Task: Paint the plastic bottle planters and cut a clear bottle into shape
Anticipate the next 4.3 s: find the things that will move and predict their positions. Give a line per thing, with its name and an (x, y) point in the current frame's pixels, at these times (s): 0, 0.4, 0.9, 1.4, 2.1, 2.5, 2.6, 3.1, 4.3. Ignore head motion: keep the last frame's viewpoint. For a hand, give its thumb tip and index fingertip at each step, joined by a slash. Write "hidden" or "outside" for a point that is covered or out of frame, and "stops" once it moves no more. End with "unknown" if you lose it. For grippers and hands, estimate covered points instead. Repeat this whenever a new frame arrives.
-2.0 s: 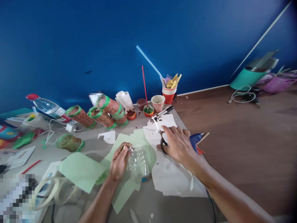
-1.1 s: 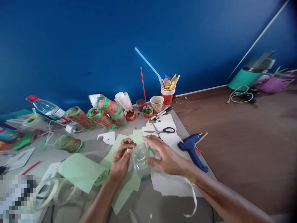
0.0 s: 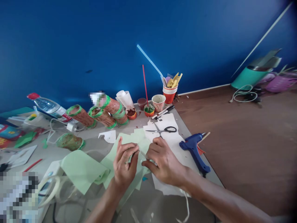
left hand: (136, 151)/(140, 149) (136, 151)/(139, 152) (133, 149)/(137, 148) (136, 149)/(139, 149) (127, 146)/(129, 149) (119, 142)/(123, 139) (126, 148)/(129, 139) (135, 147)/(133, 148) (132, 145)/(132, 150)
right hand: (143, 161)/(150, 164) (143, 162)/(149, 166) (144, 156)/(150, 161) (145, 157)/(150, 161) (143, 157)/(150, 164) (148, 156)/(154, 159) (147, 152)/(153, 156) (144, 156)/(153, 160) (149, 159)/(152, 162)

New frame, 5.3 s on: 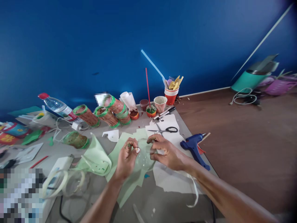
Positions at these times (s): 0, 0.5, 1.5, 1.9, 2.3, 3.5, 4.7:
left hand: (139, 146)/(136, 150) (122, 137)/(122, 141) (129, 146)/(131, 148) (130, 143)/(133, 145) (130, 142)/(132, 138) (129, 139)/(126, 140) (125, 140)/(126, 141)
right hand: (152, 156)/(152, 158) (155, 157)/(156, 158) (153, 151)/(152, 149) (152, 148)/(151, 145) (149, 154)/(148, 148) (144, 144)/(140, 141) (145, 145)/(142, 143)

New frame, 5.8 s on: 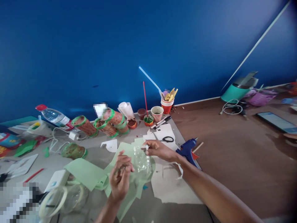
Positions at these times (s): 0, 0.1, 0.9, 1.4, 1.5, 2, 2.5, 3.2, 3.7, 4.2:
clear cut plastic bottle piece: (142, 162) (142, 163) (142, 169) (146, 179) (146, 180) (146, 179) (144, 181) (145, 182) (141, 167) (140, 169)
left hand: (129, 166)/(132, 163) (132, 169)/(135, 166) (133, 160)/(135, 161) (137, 162)/(138, 164) (137, 162)/(138, 164) (137, 162)/(138, 164) (135, 163)/(137, 164) (137, 163)/(138, 164) (131, 158)/(132, 160) (133, 160)/(135, 161)
right hand: (144, 153)/(143, 150) (145, 154)/(143, 150) (145, 162)/(140, 154) (141, 164)/(146, 167) (143, 164)/(145, 169) (139, 167)/(145, 163) (144, 160)/(144, 166) (143, 164)/(145, 166) (144, 148)/(141, 148) (140, 156)/(138, 158)

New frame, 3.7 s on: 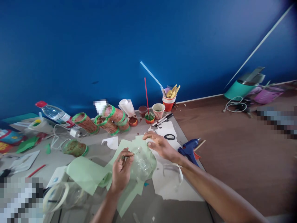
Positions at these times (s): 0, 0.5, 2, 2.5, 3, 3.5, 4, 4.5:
left hand: (132, 156)/(133, 157) (134, 157)/(136, 159) (135, 158)/(138, 159) (129, 160)/(131, 160) (132, 158)/(134, 158) (133, 160)/(136, 160) (129, 164)/(131, 169) (137, 167)/(138, 153)
right hand: (146, 145)/(142, 145) (141, 153)/(139, 155) (143, 152)/(142, 156) (156, 133)/(155, 136) (142, 150)/(141, 153) (148, 145)/(148, 146) (151, 138)/(152, 140) (148, 136)/(150, 139)

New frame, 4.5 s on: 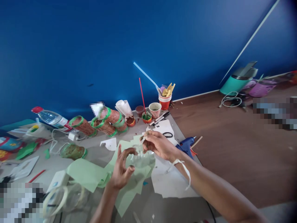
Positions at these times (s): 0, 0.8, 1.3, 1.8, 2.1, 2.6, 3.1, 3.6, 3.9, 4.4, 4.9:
clear cut plastic bottle piece: (140, 159) (143, 166) (138, 165) (132, 168) (128, 171) (132, 170) (134, 169) (134, 168) (139, 164) (126, 154) (126, 154)
short white tape strip: (142, 139) (143, 143) (148, 131) (147, 134) (146, 136) (150, 136) (151, 141) (162, 153) (153, 151) (150, 153) (150, 159)
left hand: (134, 168)/(135, 153) (130, 159)/(134, 163) (123, 160)/(126, 165) unknown
right hand: (143, 136)/(146, 139) (143, 143)/(147, 145) (150, 132)/(154, 133) (163, 123)/(168, 125) (151, 127)/(152, 128) (151, 127)/(149, 127) (148, 135)/(147, 129) (156, 131)/(152, 124) (158, 134)/(151, 125) (159, 137)/(149, 129) (156, 141)/(146, 134)

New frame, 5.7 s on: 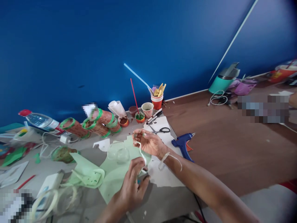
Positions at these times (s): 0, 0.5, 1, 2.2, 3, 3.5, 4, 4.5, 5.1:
short white tape strip: (142, 155) hidden hidden (146, 212) (133, 176) (128, 161) (131, 156) (131, 155) (131, 157)
left hand: (147, 178)/(146, 163) (164, 162)/(165, 162) (164, 158)/(169, 156) (140, 222)/(138, 215) unknown
right hand: (144, 136)/(137, 133) (144, 134)/(137, 132) (144, 133)/(138, 132) (132, 159)/(131, 156) (131, 157)/(132, 151) (132, 148)/(131, 149) (127, 163)/(124, 146) (135, 146)/(131, 147) (141, 146)/(133, 141)

